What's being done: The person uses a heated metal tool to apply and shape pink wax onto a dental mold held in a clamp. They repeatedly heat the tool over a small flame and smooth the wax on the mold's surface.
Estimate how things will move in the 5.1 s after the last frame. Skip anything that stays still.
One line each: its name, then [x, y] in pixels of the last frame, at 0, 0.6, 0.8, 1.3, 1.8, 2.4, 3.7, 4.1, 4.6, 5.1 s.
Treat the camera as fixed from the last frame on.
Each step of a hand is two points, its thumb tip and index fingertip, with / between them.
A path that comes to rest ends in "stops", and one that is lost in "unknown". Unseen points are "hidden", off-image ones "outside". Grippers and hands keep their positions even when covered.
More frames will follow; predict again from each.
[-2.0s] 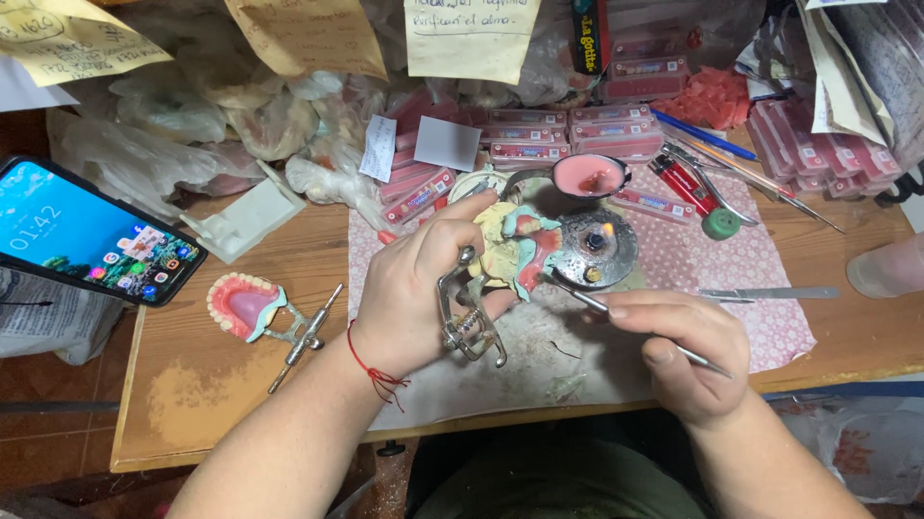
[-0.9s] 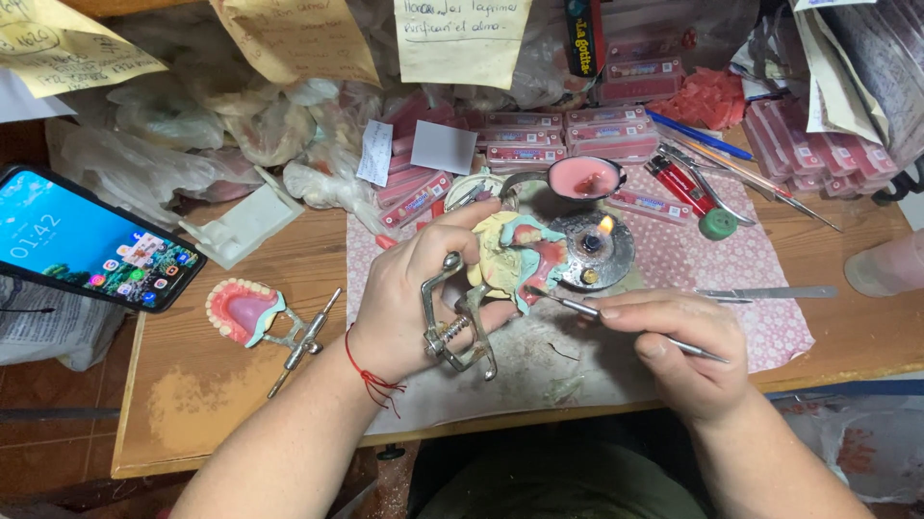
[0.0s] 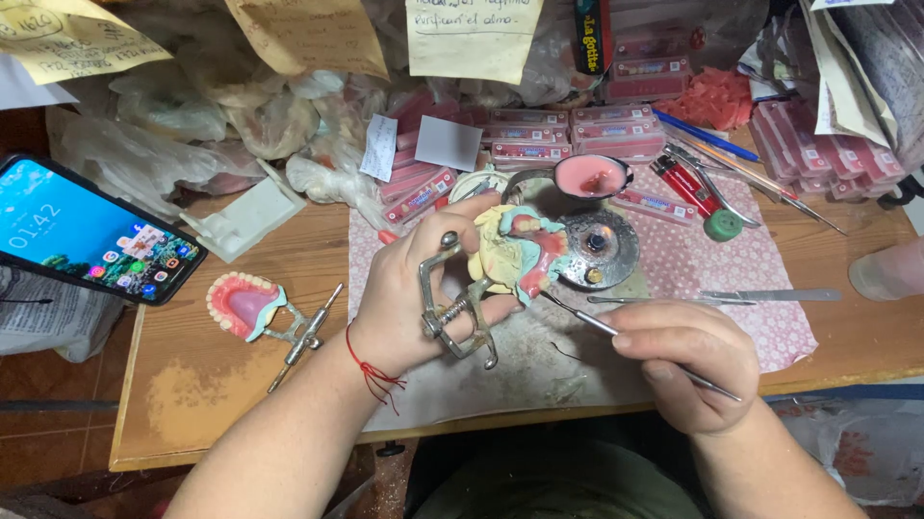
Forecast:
metal wax spatula: [641, 346] [642, 327] [662, 320] [626, 330] [638, 313] [648, 318] [686, 202] [688, 237] [667, 266] [652, 289]
left hand: [516, 307]/[468, 249] [510, 313]/[467, 255] [512, 312]/[466, 256] [519, 305]/[476, 265] [520, 304]/[479, 265] [521, 308]/[480, 261] [517, 304]/[477, 250] [513, 298]/[474, 253] [516, 300]/[475, 261] [523, 298]/[481, 258]
right hand: [653, 361]/[621, 345] [673, 343]/[638, 330] [694, 336]/[660, 321] [645, 348]/[610, 324] [652, 325]/[626, 305] [665, 328]/[634, 315] [723, 194]/[685, 191] [719, 233]/[688, 227] [711, 261]/[677, 256] [679, 291]/[646, 281]

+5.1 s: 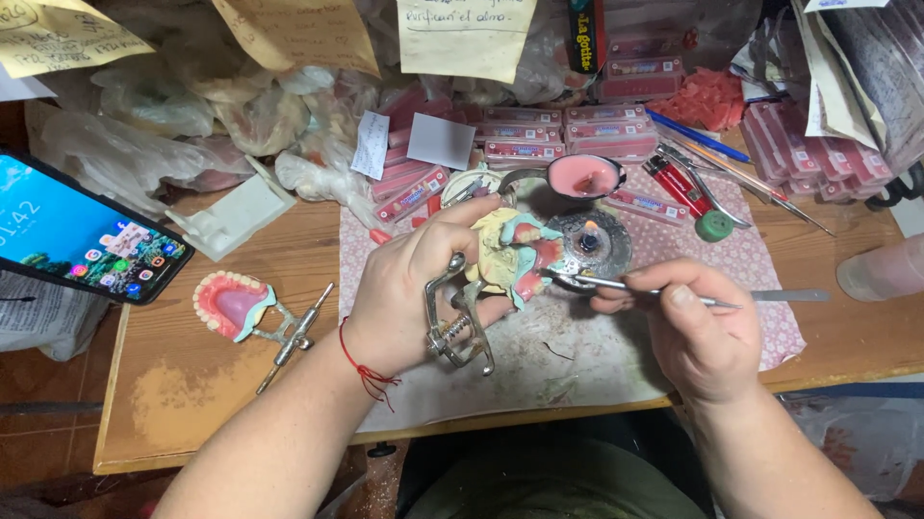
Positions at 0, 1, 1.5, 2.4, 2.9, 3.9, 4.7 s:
metal wax spatula: [642, 290] [642, 303] [624, 316] [626, 313] [642, 311] [647, 302] [721, 233]
right hand: [669, 292]/[636, 281] [666, 312]/[629, 297] [638, 331]/[607, 308] [660, 325]/[628, 311] [669, 322]/[640, 307] [672, 306]/[647, 297] [751, 238]/[728, 223]

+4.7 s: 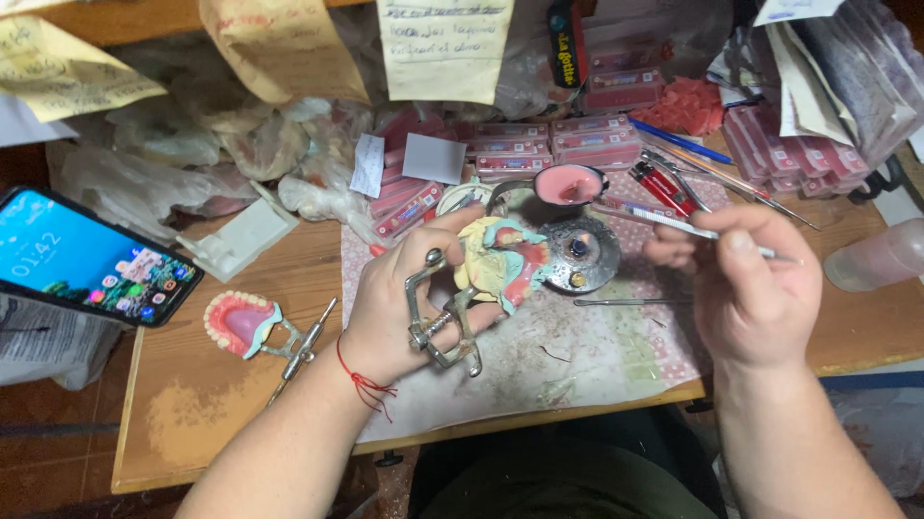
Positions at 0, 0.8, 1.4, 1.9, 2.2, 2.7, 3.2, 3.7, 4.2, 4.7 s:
yellow and blue dental mold in metal clamp: [485, 271] [443, 282] [143, 478] [157, 445] [159, 434] [166, 425] stops
pink wax denture with teeth on metal hinge: [245, 324] [245, 324] [245, 324] [245, 324] [245, 324] [262, 334] [442, 415] [531, 445] [499, 381] [492, 348]
metal wax spatula: [700, 232] [716, 265] [663, 273] [655, 263] [655, 263] [655, 263] [655, 263] [655, 263] [657, 259] [657, 289]
left hand: [501, 313]/[452, 263] [473, 321]/[408, 268] [201, 490]/[88, 502] [202, 465]/[121, 450] [203, 457]/[108, 443] [212, 481]/[112, 474] [394, 509]/[317, 411] [536, 482]/[527, 371] [525, 440]/[512, 338] [502, 383]/[500, 302]
right hand: [726, 235]/[705, 222] [720, 293]/[701, 227] [666, 281]/[663, 278] [410, 517]/[391, 402] [308, 442]/[293, 395] [320, 339]/[340, 326] [463, 319]/[455, 309] [493, 359]/[476, 344] [677, 262]/[687, 247] [658, 322]/[653, 270]

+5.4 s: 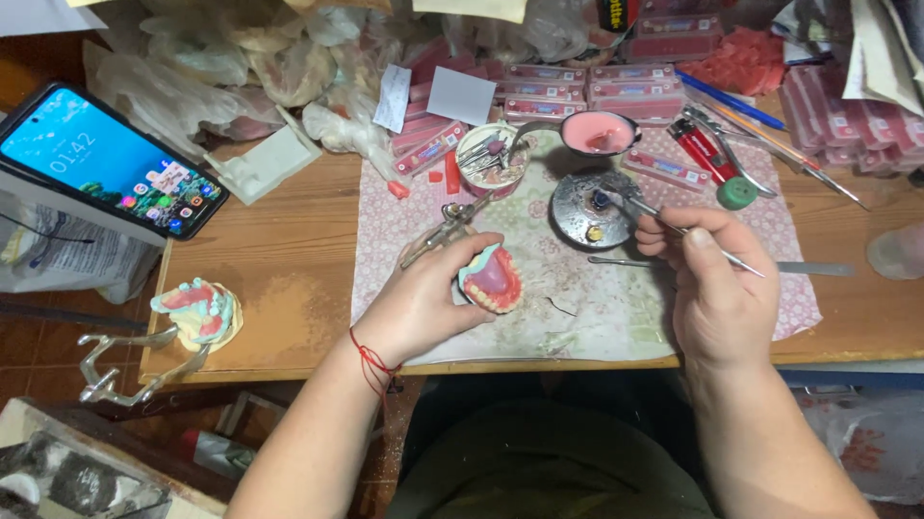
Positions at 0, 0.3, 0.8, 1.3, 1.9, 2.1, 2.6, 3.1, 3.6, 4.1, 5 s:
pink wax denture with teeth on metal hinge: [489, 277] [488, 280] [489, 286] stops
metal wax spatula: [681, 232] [679, 234] [678, 233] [679, 237] [685, 234] [685, 238] [595, 366] [575, 371] [553, 359] [581, 350] [572, 354]
left hand: [493, 314]/[499, 242] [490, 314]/[499, 249] [488, 326]/[493, 246] [465, 323]/[497, 262] [480, 332]/[500, 259] [482, 322]/[498, 255] [487, 316]/[504, 251] [491, 317]/[502, 249] [500, 320]/[502, 251] [497, 316]/[502, 248] [491, 329]/[498, 246]
right hand: [693, 229]/[670, 217] [688, 235]/[666, 219] [684, 235]/[664, 211] [682, 241]/[667, 214] [689, 238]/[669, 213] [694, 241]/[675, 212] [566, 358]/[593, 369] [554, 365]/[583, 384] [542, 361]/[562, 374] [546, 335]/[581, 355] [536, 346]/[558, 357]

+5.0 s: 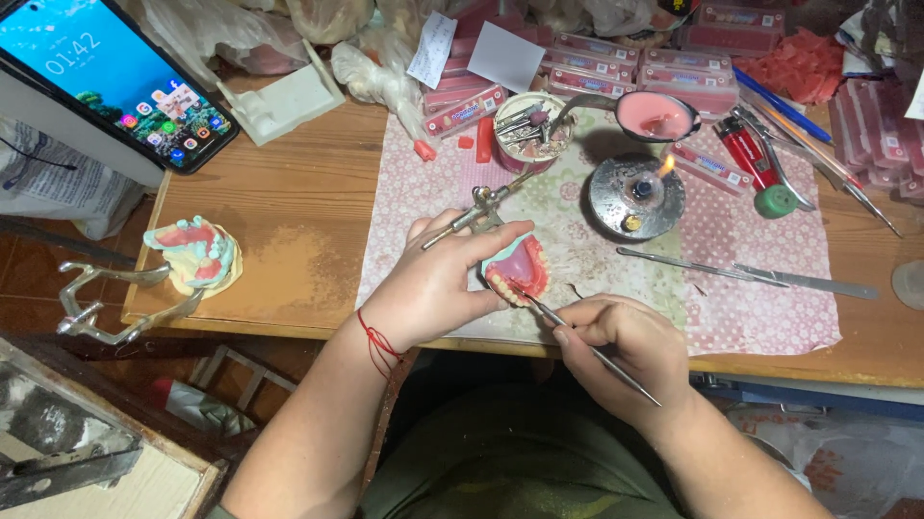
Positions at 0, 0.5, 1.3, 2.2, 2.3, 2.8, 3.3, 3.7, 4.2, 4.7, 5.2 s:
metal wax spatula: [589, 346] [608, 345] [612, 351] [590, 362] [587, 345] [603, 347] [614, 356] [600, 363] [594, 347] [622, 354] [614, 345]
left hand: [508, 310]/[528, 224] [507, 310]/[527, 223] [515, 302]/[531, 228] [518, 305]/[531, 229] [512, 311]/[528, 224] [526, 319]/[531, 227] [519, 321]/[534, 231] [517, 319]/[536, 230] [518, 325]/[541, 236] stops
right hand: [555, 333]/[577, 347] [565, 328]/[590, 340] [585, 337]/[619, 357] [561, 338]/[566, 348] [557, 327]/[574, 338] [562, 329]/[583, 342] [573, 335]/[598, 352] [566, 333]/[586, 356] [555, 317]/[581, 336] [576, 326]/[602, 347] [571, 316]/[598, 338]

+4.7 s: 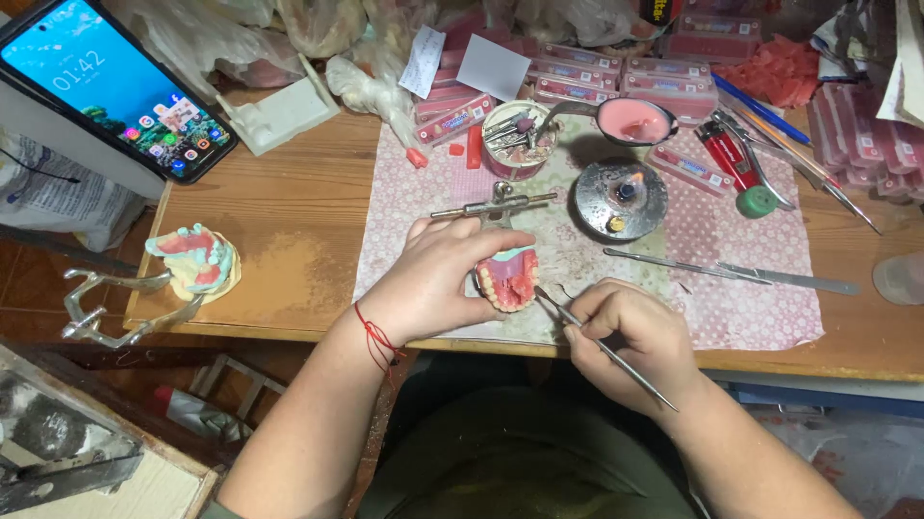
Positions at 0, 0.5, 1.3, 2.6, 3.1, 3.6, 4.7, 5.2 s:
metal wax spatula: [605, 349] [598, 341] [590, 330] [590, 344] [620, 302] [537, 292] [706, 284] [773, 74]
small scrap of pink wax: hidden hidden hidden [522, 274] [522, 274] hidden [638, 251] hidden
left hand: [504, 321]/[530, 238] [504, 320]/[529, 238] [505, 317]/[526, 236] [502, 321]/[522, 241] [501, 321]/[518, 241] [497, 312]/[507, 252] [508, 332]/[517, 253] [505, 330]/[516, 259]
right hand: [561, 323]/[587, 343] [556, 313]/[582, 334] [547, 318]/[571, 326] [544, 324]/[568, 341] [572, 305]/[578, 293] [520, 294]/[534, 299] [644, 258]/[683, 273] [810, 54]/[812, 50]

